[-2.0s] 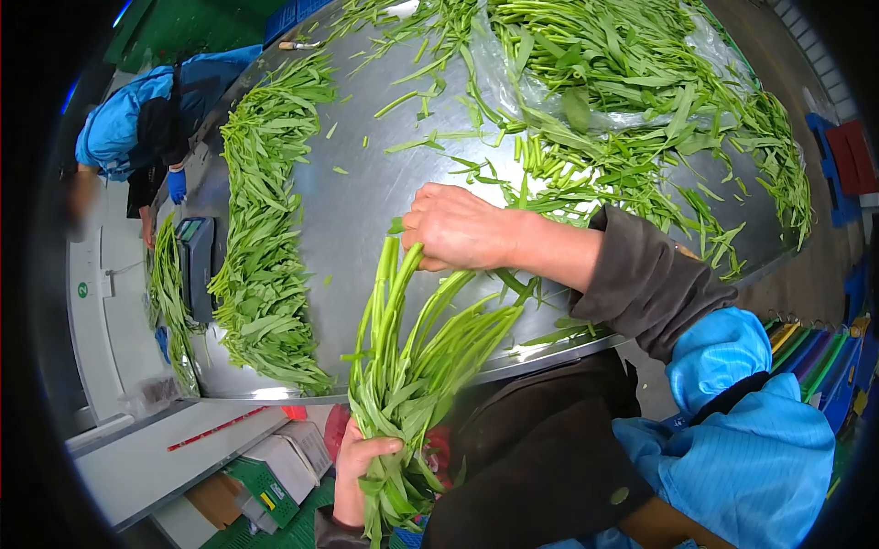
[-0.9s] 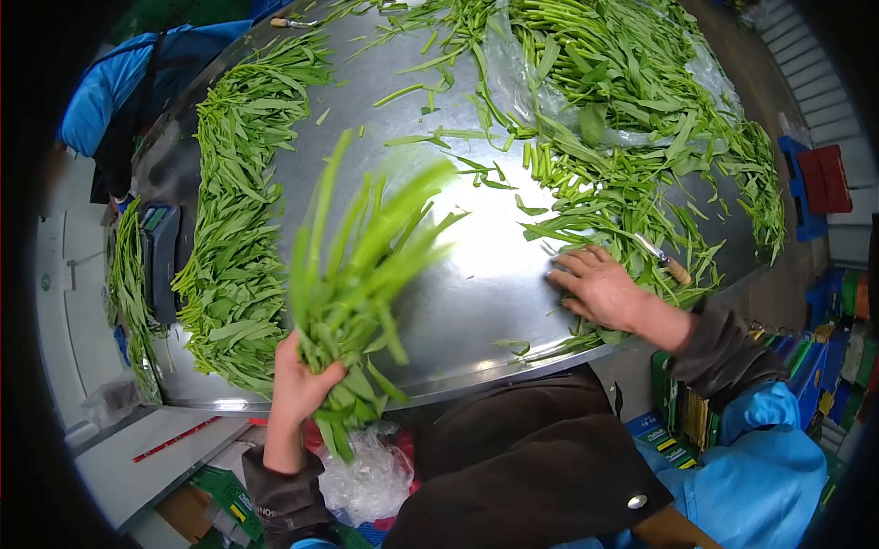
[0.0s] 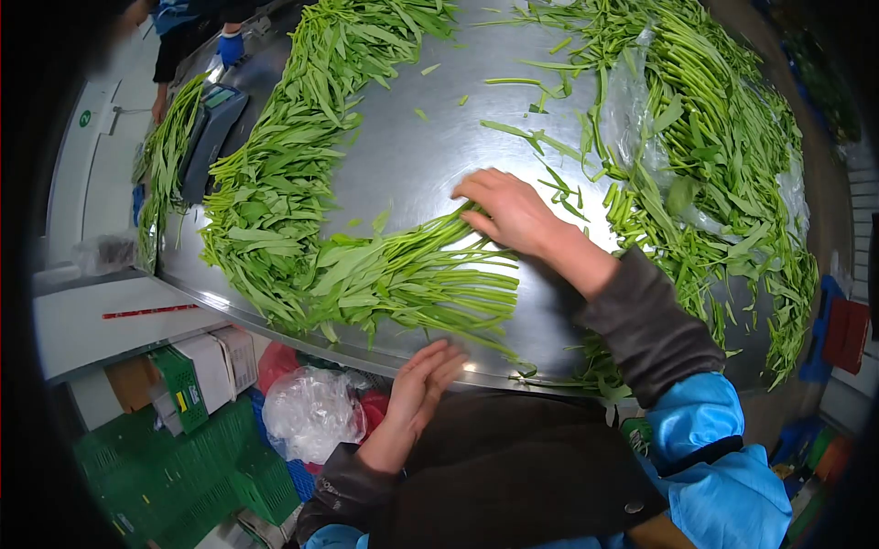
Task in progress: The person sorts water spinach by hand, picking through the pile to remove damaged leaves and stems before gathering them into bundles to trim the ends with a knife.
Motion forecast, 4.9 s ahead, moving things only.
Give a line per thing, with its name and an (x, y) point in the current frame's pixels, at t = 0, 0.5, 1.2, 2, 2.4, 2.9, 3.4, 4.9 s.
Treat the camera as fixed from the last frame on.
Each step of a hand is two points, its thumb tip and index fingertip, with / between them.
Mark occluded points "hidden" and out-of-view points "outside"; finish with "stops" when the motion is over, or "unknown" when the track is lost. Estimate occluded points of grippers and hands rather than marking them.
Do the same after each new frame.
first bunch of water spinach: (405, 277) (388, 284) (468, 258) (322, 237) (478, 244) (484, 237) (490, 239) (490, 241)
left hand: (440, 354)/(448, 342) (459, 322)/(453, 307) (473, 332)/(475, 315) (348, 316)/(343, 303) (489, 323)/(490, 311) (500, 332)/(516, 312) (511, 338)/(518, 313) (527, 331)/(524, 302)
right hand: (471, 218)/(466, 199) (461, 308)/(471, 300) (500, 332)/(511, 305) (642, 233)/(639, 227) (500, 314)/(496, 309) (551, 294)/(549, 287) (554, 274)/(545, 265) (536, 317)/(545, 321)

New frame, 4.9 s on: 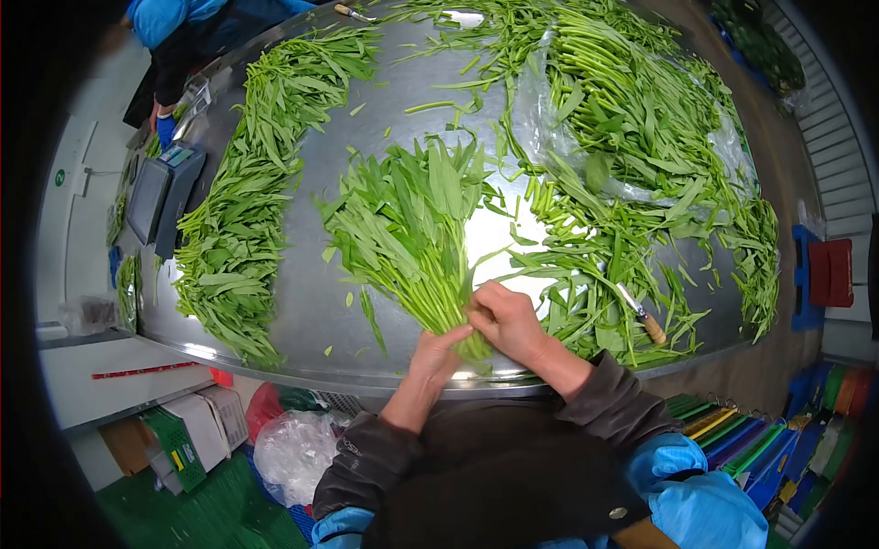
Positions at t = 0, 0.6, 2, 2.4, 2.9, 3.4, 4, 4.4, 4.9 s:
first bunch of water spinach: (416, 247) (422, 273) (331, 216) (361, 271) (359, 266) (289, 251) (404, 277) (403, 277) (394, 292)
left hand: (467, 325)/(462, 301) (454, 374)/(452, 345) (424, 332)/(421, 300) (424, 330)/(423, 321) (410, 327)/(403, 305) (375, 329)/(364, 303) (322, 351)/(319, 337) (320, 357)/(319, 339) (332, 385)/(332, 365)
right hand: (468, 308)/(477, 310) (447, 344)/(448, 346) (457, 331)/(450, 323) (439, 348)/(444, 337) (447, 326)/(439, 314) (480, 311)/(473, 299) (556, 285)/(557, 266) (555, 290)/(559, 266) (538, 304)/(531, 288)

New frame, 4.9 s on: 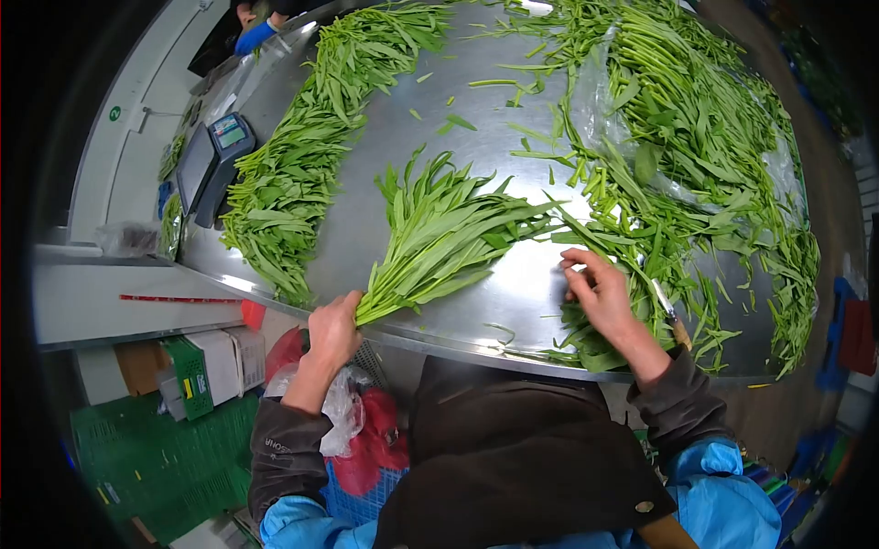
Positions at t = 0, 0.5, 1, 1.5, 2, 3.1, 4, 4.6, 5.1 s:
first bunch of water spinach: (433, 244) (436, 224) (292, 265) (273, 281) (270, 277) (290, 230) hidden hidden hidden
wooden-handled knife: (670, 316) (670, 316) (670, 316) (670, 316) (670, 316) (670, 316) (670, 310) (722, 298) (741, 299)
heap of loose leaf and stem scraps: (625, 288) (625, 288) (625, 288) (625, 288) (625, 288) (625, 288) (624, 296) (627, 303) (677, 312)
left hand: (353, 323)/(359, 303) (346, 310)/(350, 290) (214, 322)/(231, 293) (202, 277)/(217, 268) (222, 257)/(224, 236) (245, 204)/(256, 204) (282, 205)/(267, 196) (644, 241)/(638, 211) (532, 264)/(518, 243)
right hand: (569, 277)/(565, 261) (387, 287)/(373, 280) (435, 196)/(434, 192) (386, 231)/(386, 226) (381, 255)/(380, 250) (444, 311)/(442, 302) (679, 328)/(687, 321) (722, 311)/(710, 306) (637, 313)/(619, 320)

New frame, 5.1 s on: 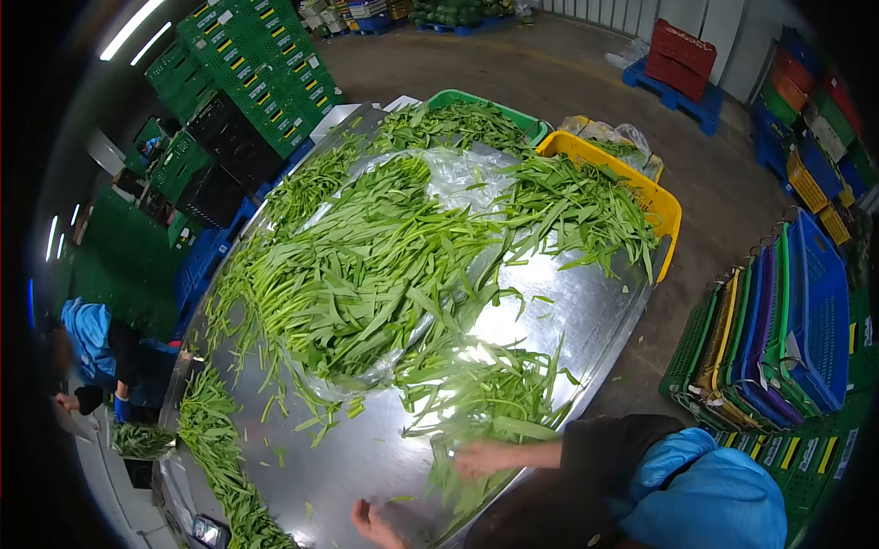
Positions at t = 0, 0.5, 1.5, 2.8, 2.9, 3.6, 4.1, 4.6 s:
second bunch of water spinach: hidden hidden (416, 242) (432, 264) (427, 260) (427, 250) (411, 229) (260, 354)
wooden-handled knife: (514, 340) (532, 311) (521, 315) (521, 315) (521, 315) (521, 315) (521, 315) (510, 324)
heap of loose leaf and stem scraps: (494, 405) (570, 253) (559, 196) stops
left hand: (372, 505)/(359, 498) (386, 347)/(360, 324) (450, 274)/(423, 242) (464, 276)/(453, 236) (465, 282)/(442, 231) (453, 267)/(431, 229) (397, 233)/(378, 213) (160, 341)/(163, 297)
right hand: (455, 459)/(459, 467) (550, 314)/(545, 300) (473, 223)/(457, 201) (501, 267)/(485, 217) (504, 259)/(495, 209) (532, 279)/(523, 263) (488, 230)/(475, 214) (540, 325)/(533, 314)

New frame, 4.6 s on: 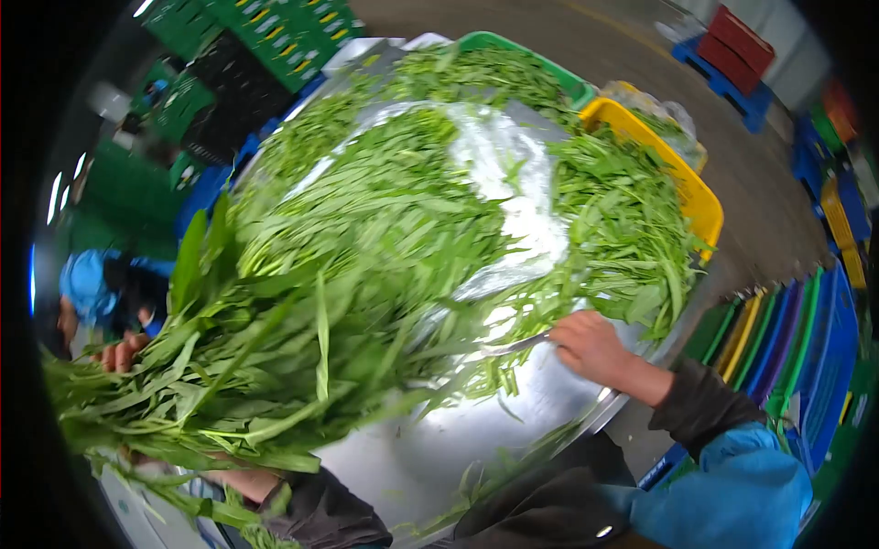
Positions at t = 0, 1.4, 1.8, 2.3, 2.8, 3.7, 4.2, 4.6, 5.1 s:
second bunch of water spinach: (240, 377) (324, 491) (325, 491) (325, 501) (314, 514) (313, 508) (312, 509) (317, 508) (321, 506)
wooden-handled knife: (529, 342) (363, 466) (356, 453) (438, 472) (400, 485) stops
small leafy sprig: hidden hidden hidden hidden hidden hidden (311, 498) (316, 483) (417, 383)
left hand: (131, 396)/(126, 333) (372, 478)/(318, 452) (363, 467)/(320, 450) (360, 474)/(315, 460) (370, 519)/(336, 507) (373, 523)/(338, 509) (368, 519)/(331, 509) (356, 507)/(321, 499) (358, 509)/(321, 501)
right hand: (563, 350)/(557, 338) (379, 491)/(380, 476) (369, 468)/(368, 458) (443, 489)/(441, 474) (317, 515)/(315, 510) (308, 496)/(309, 487) (326, 510)/(311, 500) (321, 498)/(317, 491) (413, 368)/(408, 349)

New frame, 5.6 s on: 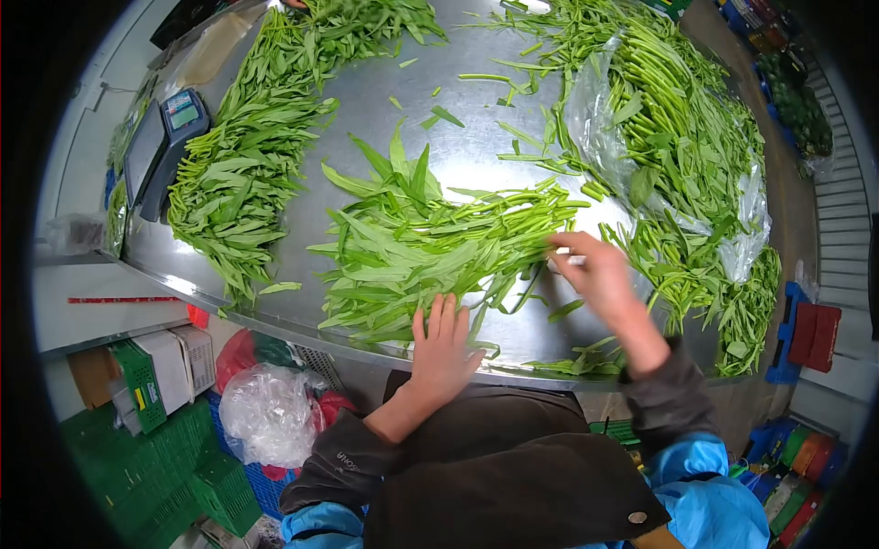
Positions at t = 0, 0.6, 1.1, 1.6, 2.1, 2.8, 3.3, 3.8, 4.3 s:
second bunch of water spinach: (433, 250) (424, 246) (426, 245) (425, 247) (423, 248) (438, 249) (453, 247) (430, 248) (438, 240)
few long water spinach stalks: hidden hidden hidden hidden hidden hidden (550, 253) (614, 260) (692, 274)
left hand: (481, 354)/(464, 309) (463, 341)/(447, 298) (440, 321)/(404, 279) (443, 321)/(405, 277) (439, 317)/(393, 277) (470, 330)/(456, 282) (493, 300)/(475, 250) (486, 286)/(470, 237) (646, 303)/(670, 260)
right hand: (556, 258)/(552, 240) (431, 267)/(429, 255) (440, 250)/(434, 243) (416, 265)/(417, 253) (431, 237)/(429, 234) (612, 250)/(615, 227) (585, 268)/(606, 223) (672, 273)/(673, 261) (716, 289)/(720, 275)

